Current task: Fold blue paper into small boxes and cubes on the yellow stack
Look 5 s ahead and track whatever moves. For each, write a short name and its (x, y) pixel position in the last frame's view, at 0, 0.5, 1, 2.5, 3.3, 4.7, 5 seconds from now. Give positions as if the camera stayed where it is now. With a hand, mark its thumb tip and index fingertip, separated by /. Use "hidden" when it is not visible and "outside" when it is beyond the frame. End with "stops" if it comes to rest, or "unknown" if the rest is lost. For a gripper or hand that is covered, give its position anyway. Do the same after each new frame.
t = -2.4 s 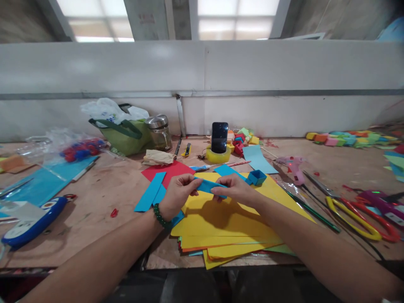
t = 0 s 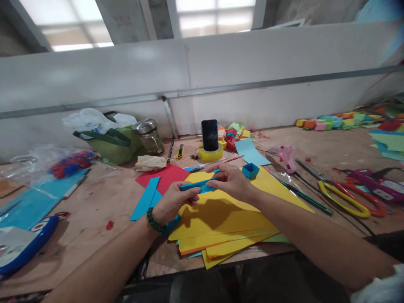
folded blue origami paper: (199, 186) (202, 198) (204, 198) (208, 190) (208, 205) (206, 206) (209, 204)
left hand: (199, 188)/(195, 190) (208, 200)/(200, 211) (207, 200)/(203, 211) (191, 183)/(190, 184) (194, 215)/(201, 206) (201, 219)/(194, 219) (195, 212)/(194, 217)
right hand: (201, 182)/(201, 172) (196, 196)/(199, 195) (203, 191)/(202, 198) (207, 181)/(211, 183) (212, 191)/(205, 195) (198, 198)/(207, 194) (206, 196)/(207, 193)

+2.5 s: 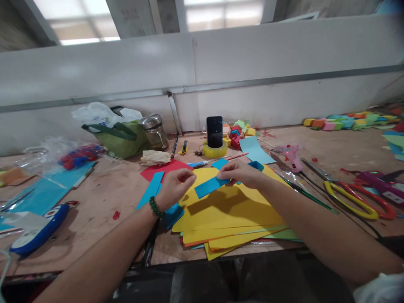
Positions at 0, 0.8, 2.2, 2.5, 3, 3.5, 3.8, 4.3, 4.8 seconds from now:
folded blue origami paper: (211, 185) (210, 200) (209, 201) (212, 199) stops
left hand: (195, 178)/(193, 179) (196, 209)/(204, 201) (204, 213)/(197, 213) (198, 206)/(196, 211) (199, 205)/(202, 213) (197, 206)/(201, 214) (198, 208)/(200, 217) (198, 208)/(199, 216) (194, 209)/(196, 217)
right hand: (211, 176)/(214, 179) (215, 187)/(208, 191) (201, 193)/(210, 190) (209, 191)/(210, 188) (210, 198)/(216, 186) (209, 194)/(215, 188) (209, 189)/(216, 187) (199, 192)/(213, 181) (217, 186)/(215, 186)

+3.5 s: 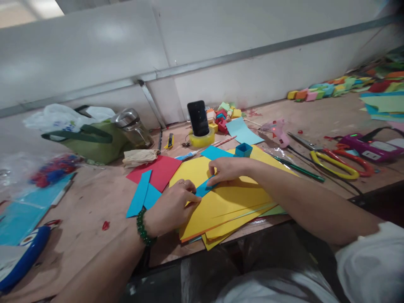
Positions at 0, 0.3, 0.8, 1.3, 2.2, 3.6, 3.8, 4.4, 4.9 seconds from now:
left hand: (191, 199)/(196, 206) (191, 201)/(195, 208) (191, 201)/(194, 207) (187, 203)/(192, 209) (188, 203)/(191, 209) (189, 206)/(185, 218) (188, 206)/(185, 218) (190, 205)/(189, 213) (190, 199)/(186, 205)
right hand: (201, 185)/(207, 177) (201, 179)/(208, 175) (191, 184)/(204, 170) (209, 175)/(207, 175) (195, 189)/(205, 172) (193, 184)/(203, 170) (191, 186)/(202, 174) (195, 182)/(203, 172) (203, 180)/(204, 174)

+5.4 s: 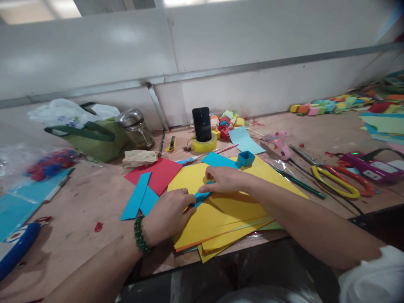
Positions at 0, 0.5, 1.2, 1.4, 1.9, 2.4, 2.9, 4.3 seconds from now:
folded blue origami paper: (201, 196) (201, 195) (202, 196) (198, 193) (202, 194) (195, 184) (191, 176) (191, 171)
left hand: (186, 206)/(186, 209) (182, 208)/(182, 216) (195, 205)/(190, 199) (192, 198)/(190, 192) (189, 195)/(191, 191) (193, 182)/(191, 191) (189, 179)/(184, 189) (183, 176)/(179, 178)
right hand: (195, 191)/(203, 179) (196, 187)/(205, 178) (198, 192)/(201, 186) (194, 193)/(199, 187) (202, 191)/(199, 190) (192, 173)/(192, 158) (191, 179)/(191, 168) (200, 181)/(188, 176)

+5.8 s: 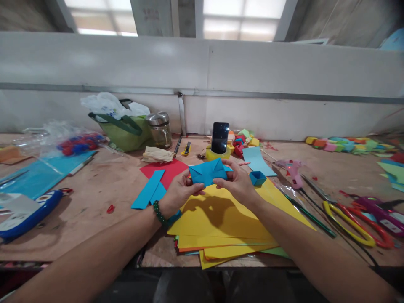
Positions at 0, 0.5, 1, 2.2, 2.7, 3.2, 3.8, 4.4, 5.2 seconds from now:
folded blue origami paper: (208, 173) (207, 178) (209, 181) (207, 185) (207, 189) (203, 183) (200, 183) (199, 184) (212, 192)
left hand: (206, 184)/(196, 176) (202, 182)/(198, 184) (189, 179)/(198, 176) (206, 192)/(197, 195) (201, 184)/(203, 189) (202, 187)/(200, 188) (195, 181)/(195, 180) (191, 177)/(192, 178) (197, 187)/(191, 162)
right hand: (207, 178)/(212, 161) (208, 182)/(207, 178) (214, 180)/(211, 180) (205, 186)/(200, 175) (203, 178)/(204, 165) (198, 192)/(207, 183) (208, 179)/(209, 174) (212, 177)/(218, 180) (208, 186)/(210, 183)

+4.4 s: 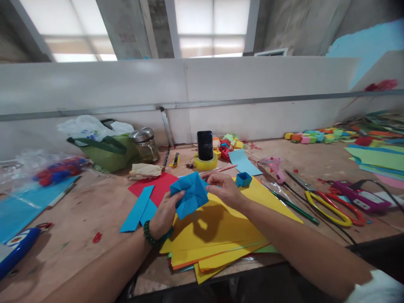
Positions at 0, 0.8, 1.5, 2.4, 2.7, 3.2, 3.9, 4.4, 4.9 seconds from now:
folded blue origami paper: (189, 194) (203, 201) (199, 197) (199, 191) (194, 200) (196, 215) (197, 211) (197, 214) (193, 215)
left hand: (180, 189)/(182, 189) (188, 197)/(180, 173) (181, 191)/(177, 180) (179, 182)/(176, 175) (192, 197)/(191, 200) (192, 209)/(189, 212) (188, 205)/(187, 196) (191, 203)/(187, 210) (190, 201)/(184, 211)
right hand: (201, 185)/(207, 187) (199, 195)/(200, 192) (194, 194)/(195, 189) (193, 199)/(192, 192) (192, 196)/(194, 184) (199, 201)/(202, 197) (201, 201)/(200, 195) (199, 200)/(195, 196) (200, 197)/(194, 196)

